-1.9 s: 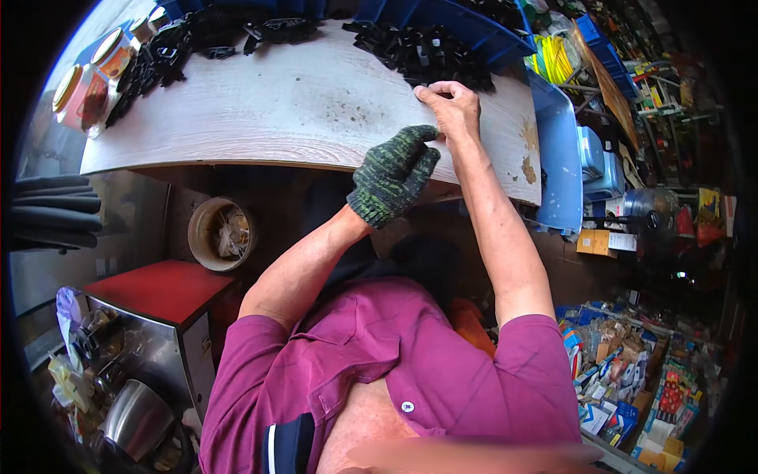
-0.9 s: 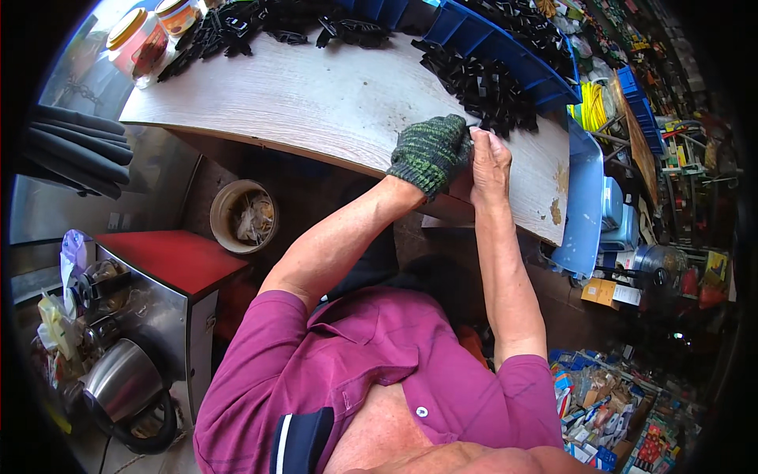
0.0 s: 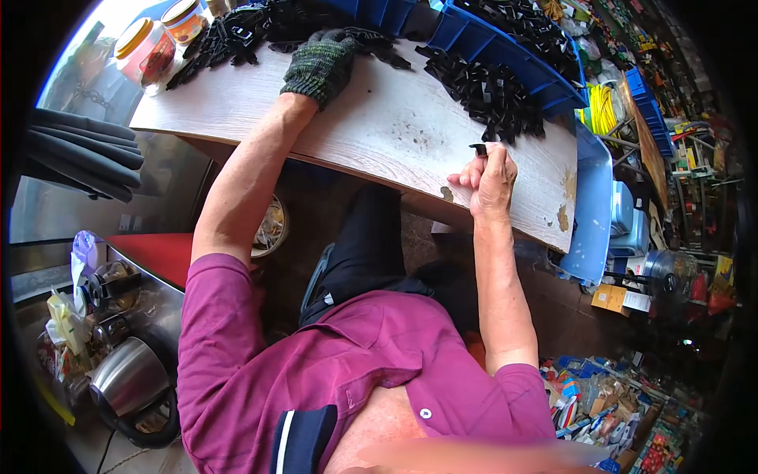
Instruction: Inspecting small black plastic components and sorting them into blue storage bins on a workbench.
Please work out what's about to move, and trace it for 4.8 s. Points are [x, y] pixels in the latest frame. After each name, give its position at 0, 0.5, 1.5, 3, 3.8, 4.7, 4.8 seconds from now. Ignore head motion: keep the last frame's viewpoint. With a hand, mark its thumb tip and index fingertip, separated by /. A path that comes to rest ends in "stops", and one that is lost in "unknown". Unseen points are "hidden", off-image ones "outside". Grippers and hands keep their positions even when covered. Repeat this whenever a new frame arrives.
long black plastic component: hidden [351, 72] [359, 85] [468, 160] [471, 160] [589, 165] [589, 165]
left hand: [344, 50]/[356, 37] [350, 72]/[340, 59] [354, 90]/[343, 87] [461, 156]/[461, 152] [454, 157]/[460, 137] [475, 160]/[473, 142] [475, 160]/[472, 142]
right hand: [491, 139]/[481, 164] [497, 143]/[485, 170] [497, 142]/[482, 163] [501, 151]/[483, 153] [494, 154]/[484, 168] [515, 137]/[513, 149] [505, 132]/[506, 145]

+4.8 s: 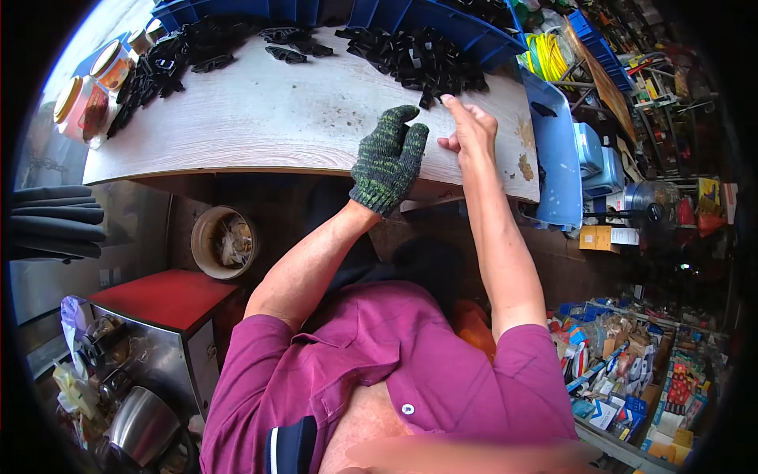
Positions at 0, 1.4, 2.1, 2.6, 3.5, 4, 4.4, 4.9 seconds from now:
small black plastic clip: hidden [426, 119] [434, 119] [443, 121] [437, 124] [443, 127] stops
long black plastic component: hidden hidden [308, 72] [428, 130] [428, 131] [432, 134] stops
left hand: [417, 129]/[411, 112] [293, 67]/[298, 39] [307, 82]/[302, 74] [413, 129]/[410, 121] [412, 115]/[412, 109] [414, 119]/[412, 115] [422, 122]/[420, 115] [420, 121]/[418, 112]
right hand: [446, 95]/[450, 108] [434, 104]/[431, 131] [448, 107]/[438, 136] [459, 112]/[440, 121] [457, 119]/[444, 132] [458, 119]/[449, 136] [456, 124]/[451, 143] [461, 124]/[454, 141]

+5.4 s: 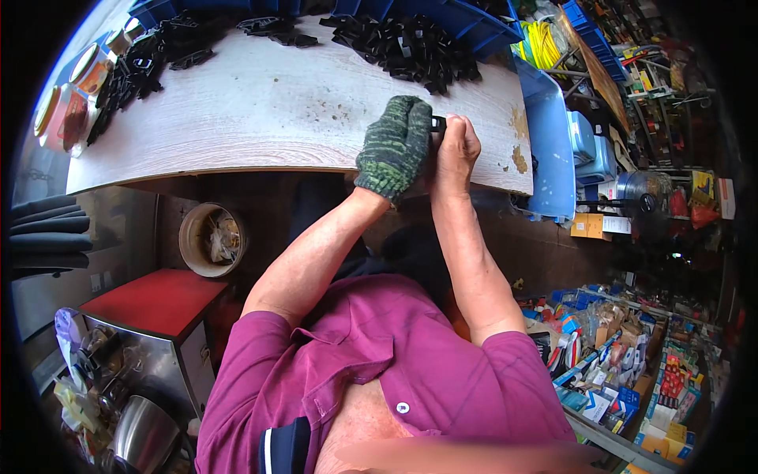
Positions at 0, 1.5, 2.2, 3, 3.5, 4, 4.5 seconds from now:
small black plastic clip: hidden [432, 98] [424, 112] [438, 110] [443, 115] hidden hidden
long black plastic component: hidden hidden hidden [329, 67] [430, 124] [471, 112] [501, 105]
long black plastic component: hidden hidden hidden [209, 63] [209, 63] [209, 63] [246, 74]
left hand: [428, 120]/[421, 107] [431, 103]/[421, 88] [409, 89]/[407, 89] [315, 77]/[312, 69] [413, 123]/[413, 114] [447, 123]/[440, 112] [226, 51]/[210, 52]
right hand: [454, 114]/[447, 133] [436, 98]/[431, 102] [436, 103]/[428, 113] [454, 100]/[440, 125] [461, 107]/[442, 119] [465, 115]/[457, 128] [519, 108]/[506, 119]

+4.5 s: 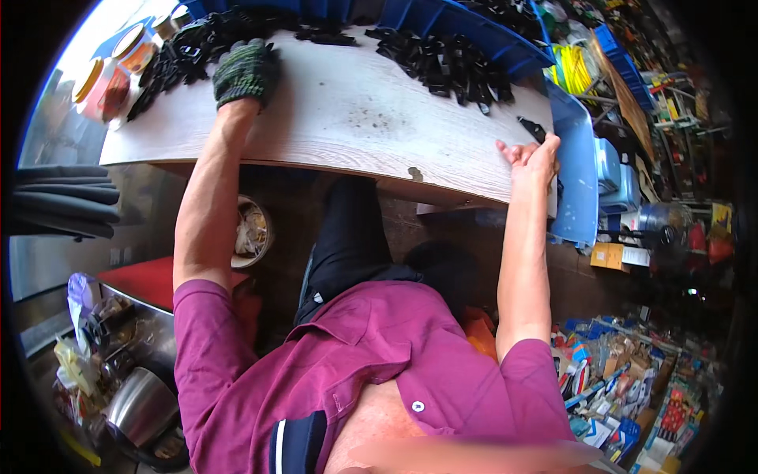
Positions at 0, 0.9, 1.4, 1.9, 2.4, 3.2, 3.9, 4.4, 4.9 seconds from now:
long black plastic component: [300, 74] [348, 101] [347, 87] [347, 87] [384, 96] [461, 148] [462, 138] [466, 138] [551, 146]
small black plastic clip: [484, 109] [484, 107] [458, 140] [461, 138] [462, 132] [469, 145] hidden hidden hidden
left hand: [276, 50]/[260, 48] [368, 90]/[366, 71] [458, 128]/[457, 127] [451, 139]/[450, 121] [374, 106]/[370, 95] [453, 139]/[454, 119] [447, 143]/[448, 133] [445, 139]/[449, 131] [457, 150]/[459, 134]
right hand: [549, 133]/[536, 144] [487, 111]/[489, 113] [464, 137]/[460, 138] [466, 125]/[454, 140] [476, 127]/[461, 142] [476, 137]/[470, 155] [460, 144]/[459, 130] [458, 143]/[460, 132] [563, 137]/[559, 139]

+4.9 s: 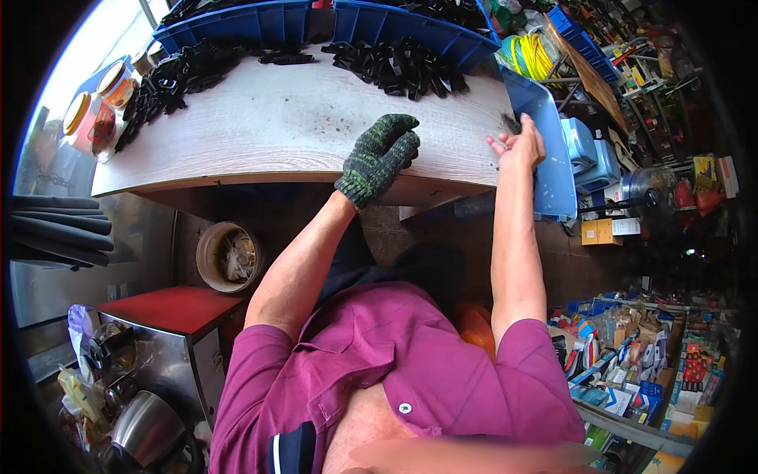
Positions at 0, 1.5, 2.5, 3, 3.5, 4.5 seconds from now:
small black plastic clip: hidden [416, 121] [415, 121] [415, 120] [422, 120] [433, 126]
long black plastic component: hidden hidden [302, 68] [304, 104] [346, 116] [428, 129]
left hand: [415, 139]/[416, 126] [409, 111]/[405, 106] [301, 61]/[292, 60] [297, 98]/[288, 100] [345, 122]/[340, 117] [412, 131]/[410, 111]
right hand: [520, 113]/[517, 116] [420, 113]/[418, 120] [424, 109]/[416, 127] [426, 109]/[417, 129] [433, 111]/[420, 130] [449, 115]/[442, 132]

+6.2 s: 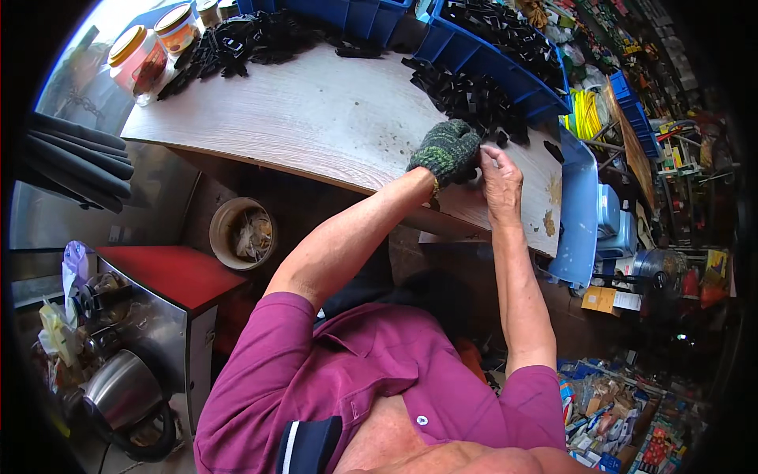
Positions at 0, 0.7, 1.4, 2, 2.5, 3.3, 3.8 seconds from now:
long black plastic component: hidden [376, 87] [453, 149] [475, 168] [477, 172] [564, 186] hidden
left hand: [475, 154]/[470, 149] [378, 83]/[369, 74] [447, 148]/[452, 146] [463, 151]/[460, 153] [471, 158]/[467, 152] [490, 176]/[487, 159] [491, 182]/[490, 164]
right hand: [480, 150]/[475, 154] [495, 153]/[485, 171] [501, 159]/[490, 174] [496, 162]/[487, 173] [499, 164]/[490, 178] [569, 179]/[565, 181] [516, 133]/[518, 146]

